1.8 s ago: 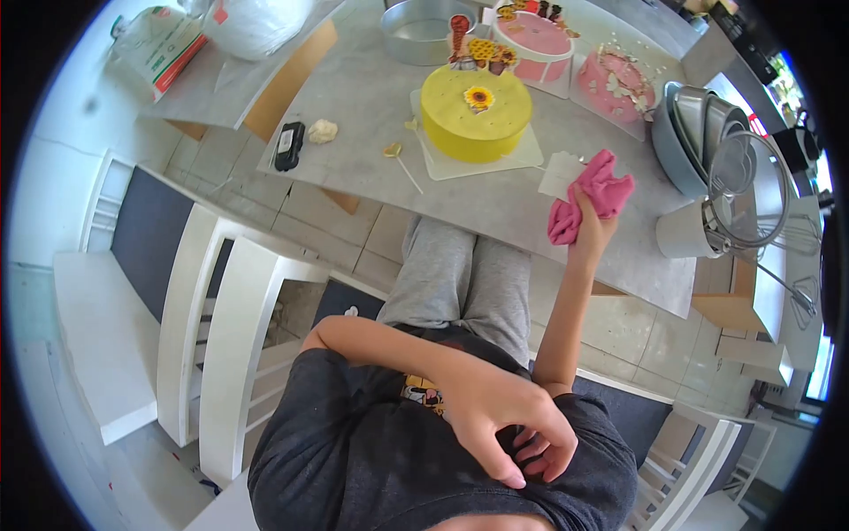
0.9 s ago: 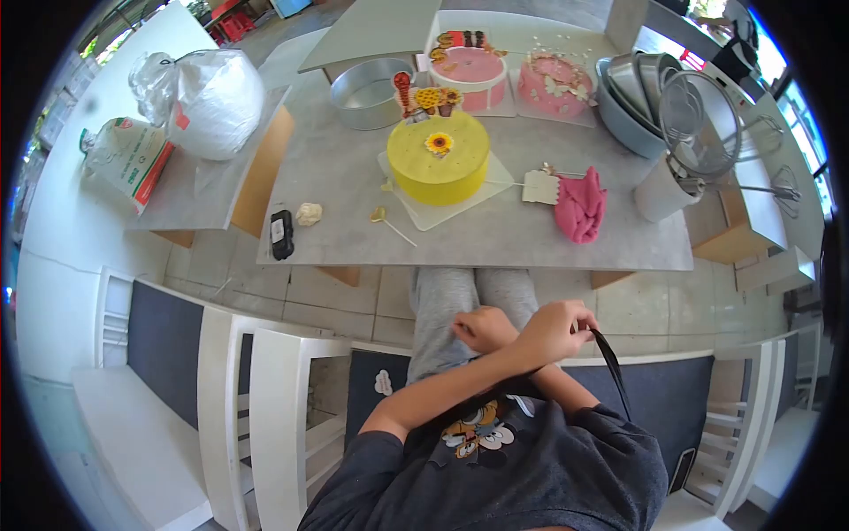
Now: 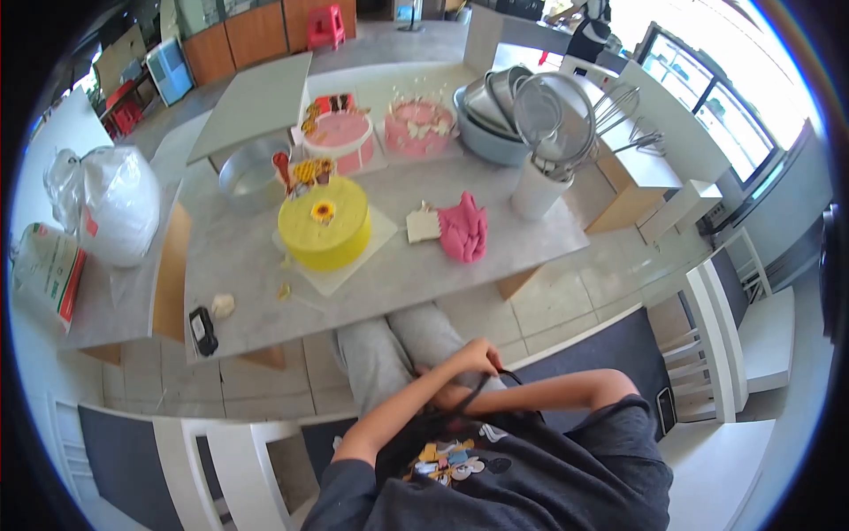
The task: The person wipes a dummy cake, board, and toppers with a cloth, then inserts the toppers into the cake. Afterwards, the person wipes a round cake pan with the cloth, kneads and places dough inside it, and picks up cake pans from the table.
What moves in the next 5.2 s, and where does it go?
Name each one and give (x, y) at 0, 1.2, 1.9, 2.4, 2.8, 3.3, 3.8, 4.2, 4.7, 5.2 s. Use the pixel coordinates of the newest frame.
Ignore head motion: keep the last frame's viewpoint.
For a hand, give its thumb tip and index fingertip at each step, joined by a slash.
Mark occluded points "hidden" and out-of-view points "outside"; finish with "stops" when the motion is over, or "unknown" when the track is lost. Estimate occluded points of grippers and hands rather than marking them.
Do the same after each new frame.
pink cloth: (463, 228) (511, 221) (348, 183) (300, 225) (314, 224) (298, 282) (338, 258) (341, 223) (350, 221) (360, 228)
scalloped card cake topper: (423, 226) (436, 242) (324, 227) (260, 234) (243, 240) (260, 242) (156, 206) (313, 228) (319, 239) (326, 246)
left hand: (495, 378)/(501, 368) (430, 244)/(415, 227) (318, 242)/(318, 232) (264, 252)/(263, 243) (249, 251)/(249, 245) (276, 257)/(274, 249) (176, 206)/(183, 214) (319, 253)/(322, 214) (324, 252)/(327, 253) (345, 255)/(345, 244)
right hand: (426, 395)/(413, 383) (506, 222)/(515, 208) (346, 192)/(342, 170) (313, 238)/(297, 219) (316, 204)/(309, 198) (284, 276)/(279, 272) (336, 252)/(325, 242) (337, 219)/(323, 211) (341, 233)/(339, 216) (355, 242)/(348, 225)

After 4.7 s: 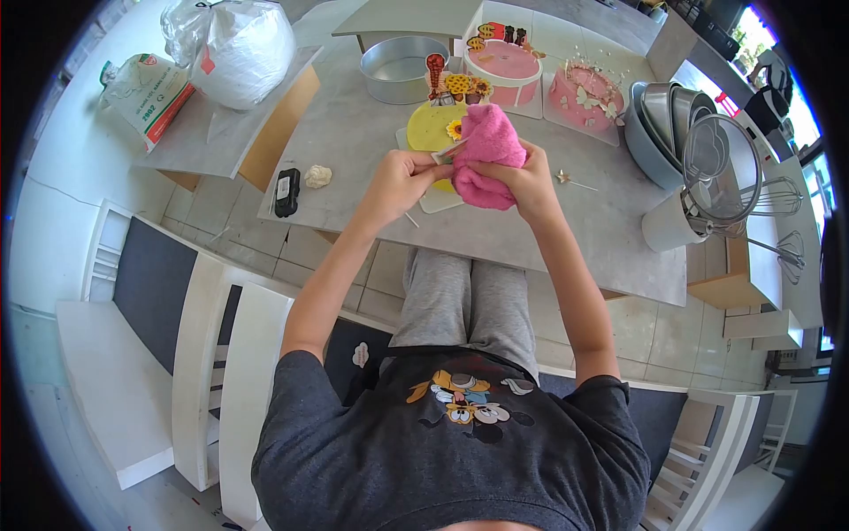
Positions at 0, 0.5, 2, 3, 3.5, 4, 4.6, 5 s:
pink cloth: (488, 157) (496, 169) (555, 182) (513, 177) (528, 168) (489, 182) (508, 167) (503, 163)
scalloped card cake topper: (447, 158) (452, 169) (531, 156) (480, 162) (479, 164) (492, 124) (420, 88) (482, 123)
small black device with white label: (287, 191) (287, 191) (287, 183) (194, 310) stops
left hand: (446, 173)/(449, 175) (467, 188)/(472, 176) (296, 197)/(276, 189) (214, 223)/(206, 214) (479, 156)/(480, 165) (484, 121)/(490, 119) (410, 115)/(406, 89) (461, 152)/(457, 124)
right hand: (474, 164)/(478, 145) (484, 180)/(484, 159) (551, 176)/(551, 164) (508, 176)/(510, 162) (521, 176)/(522, 156) (481, 171)/(478, 155) (517, 157)/(506, 143) (496, 147)/(495, 133)

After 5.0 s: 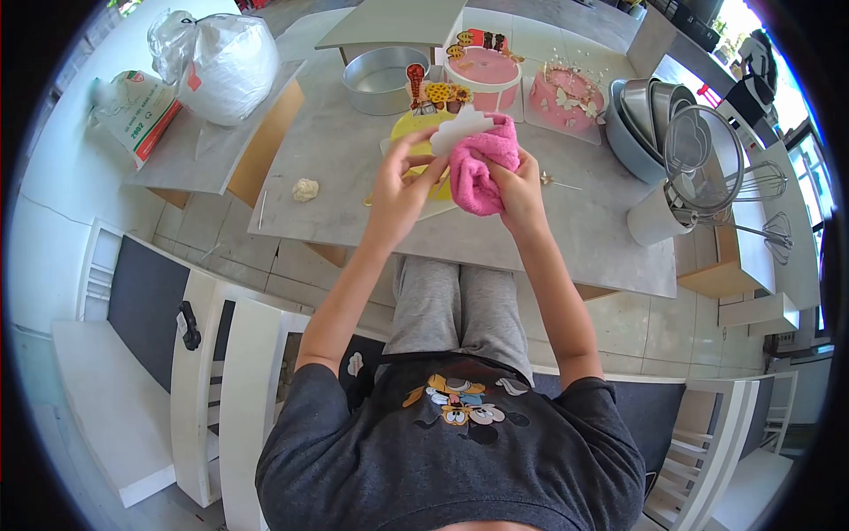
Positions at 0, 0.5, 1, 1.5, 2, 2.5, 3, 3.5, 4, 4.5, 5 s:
pink cloth: (483, 167) (480, 169) (472, 150) (522, 147) (440, 193) (461, 191) (502, 172) (578, 214) stops
scalloped card cake topper: (460, 130) (449, 139) (426, 161) (414, 164) (431, 144) (433, 120) (407, 127) (401, 87) (434, 109) (420, 108) (418, 117)
left hand: (441, 158)/(436, 132) (437, 154)/(444, 165) (436, 166)/(438, 158) (413, 169)/(416, 164) (425, 158)/(425, 143) (393, 116)/(395, 105) (402, 129)/(419, 129) (396, 100)/(395, 101) (407, 131)/(404, 129) (412, 131)/(403, 131) (415, 136)/(399, 136)
right hand: (475, 152)/(473, 139) (471, 163)/(472, 141) (467, 151)/(475, 124) (508, 151)/(513, 134) (437, 185)/(434, 171) (453, 191)/(455, 178) (496, 177)/(506, 165) (578, 214)/(588, 207) stops

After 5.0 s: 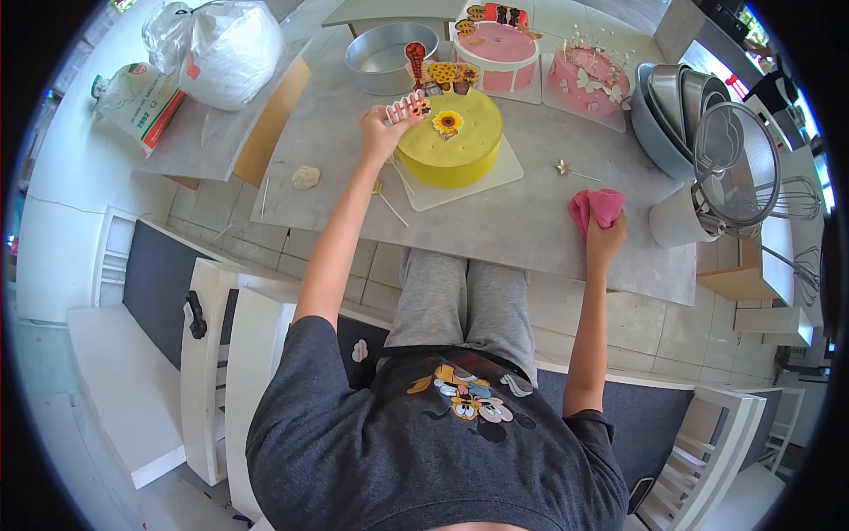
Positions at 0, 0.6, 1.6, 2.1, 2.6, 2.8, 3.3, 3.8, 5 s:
pink cloth: (597, 207) (589, 203) (466, 169) (473, 224) (520, 173) (503, 154) (488, 171) (502, 166) (480, 160)
gold heart topper on a stick: (378, 187) (375, 190) (442, 124) (363, 86) (418, 141) (427, 139) (447, 135) (465, 132) hidden
left hand: (418, 120)/(401, 120) (382, 196)/(364, 186) (441, 124)/(448, 105) (391, 94)/(391, 84) (441, 128)/(440, 113) (460, 146)/(463, 129) (459, 152)/(466, 137) (457, 139)/(461, 132) (466, 136)/(466, 132)
right hand: (594, 205)/(604, 199) (588, 208)/(617, 197) (452, 150)/(453, 137) (472, 204)/(464, 193) (556, 153)/(540, 130) (493, 154)/(527, 110) (474, 161)/(481, 124) (523, 126)/(508, 110) (496, 133)/(486, 110)

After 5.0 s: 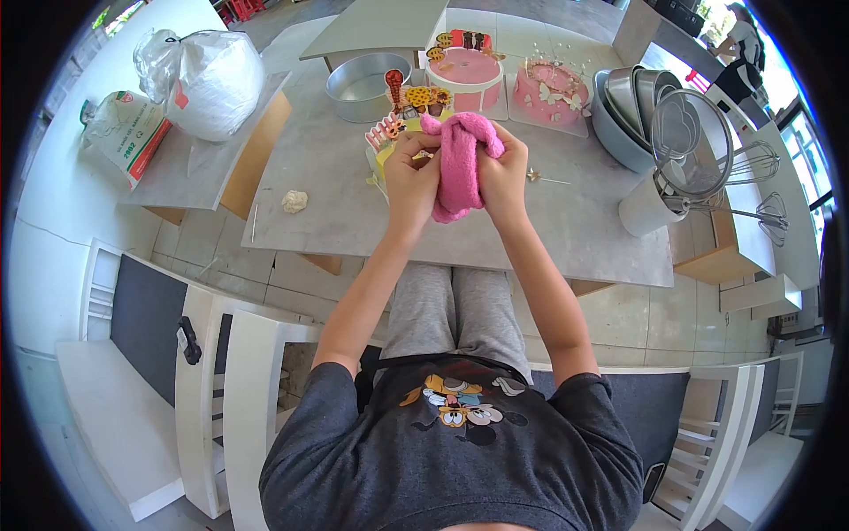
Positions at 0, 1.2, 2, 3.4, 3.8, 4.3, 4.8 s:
pink cloth: (459, 163) (484, 173) (450, 197) (564, 239) (563, 240) (564, 239) (568, 234)
gold heart topper on a stick: hidden (478, 138) (448, 146) (448, 134) (447, 109) (453, 133) (450, 134)
left hand: (446, 144)/(445, 141) (456, 170)/(459, 168) (446, 156)/(443, 152) (451, 138)/(451, 136) (453, 110)/(454, 110) (461, 134)/(462, 116) (537, 180)/(532, 166)
right hand: (471, 139)/(461, 121) (495, 134)/(481, 123) (449, 178)/(448, 171) (585, 226)/(585, 217) (584, 226)/(585, 218) (585, 225)/(585, 216) (595, 225)/(603, 220)

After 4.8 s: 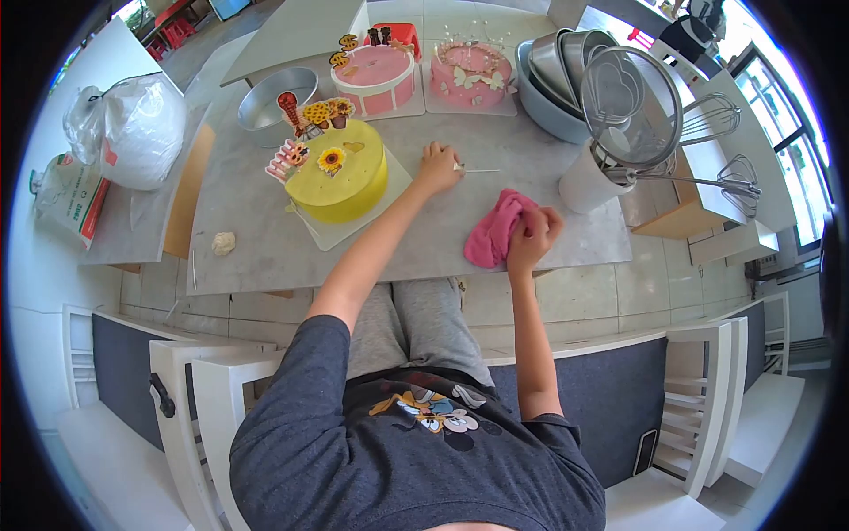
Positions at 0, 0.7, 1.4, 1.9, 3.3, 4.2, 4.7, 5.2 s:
pink cloth: (499, 228) (491, 242) (344, 216) (461, 126) (342, 310) (305, 208) (316, 203) (402, 195)
gold star topper on a stick: (458, 167) (457, 178) (384, 197) (303, 223) (314, 191) hidden hidden (299, 199)
left hand: (462, 172)/(455, 159) (457, 175)/(454, 173) (341, 198)/(335, 177) (310, 224)/(301, 212) (316, 181)/(321, 175) (312, 197)/(314, 184) (317, 211)/(306, 191) (294, 206)/(297, 200)
right hand: (527, 215)/(535, 209) (518, 229)/(515, 223) (338, 197)/(337, 177) (487, 105)/(483, 82) (322, 218)/(326, 177) (326, 193)/(332, 173) (330, 197)/(332, 183) (402, 171)/(409, 164)

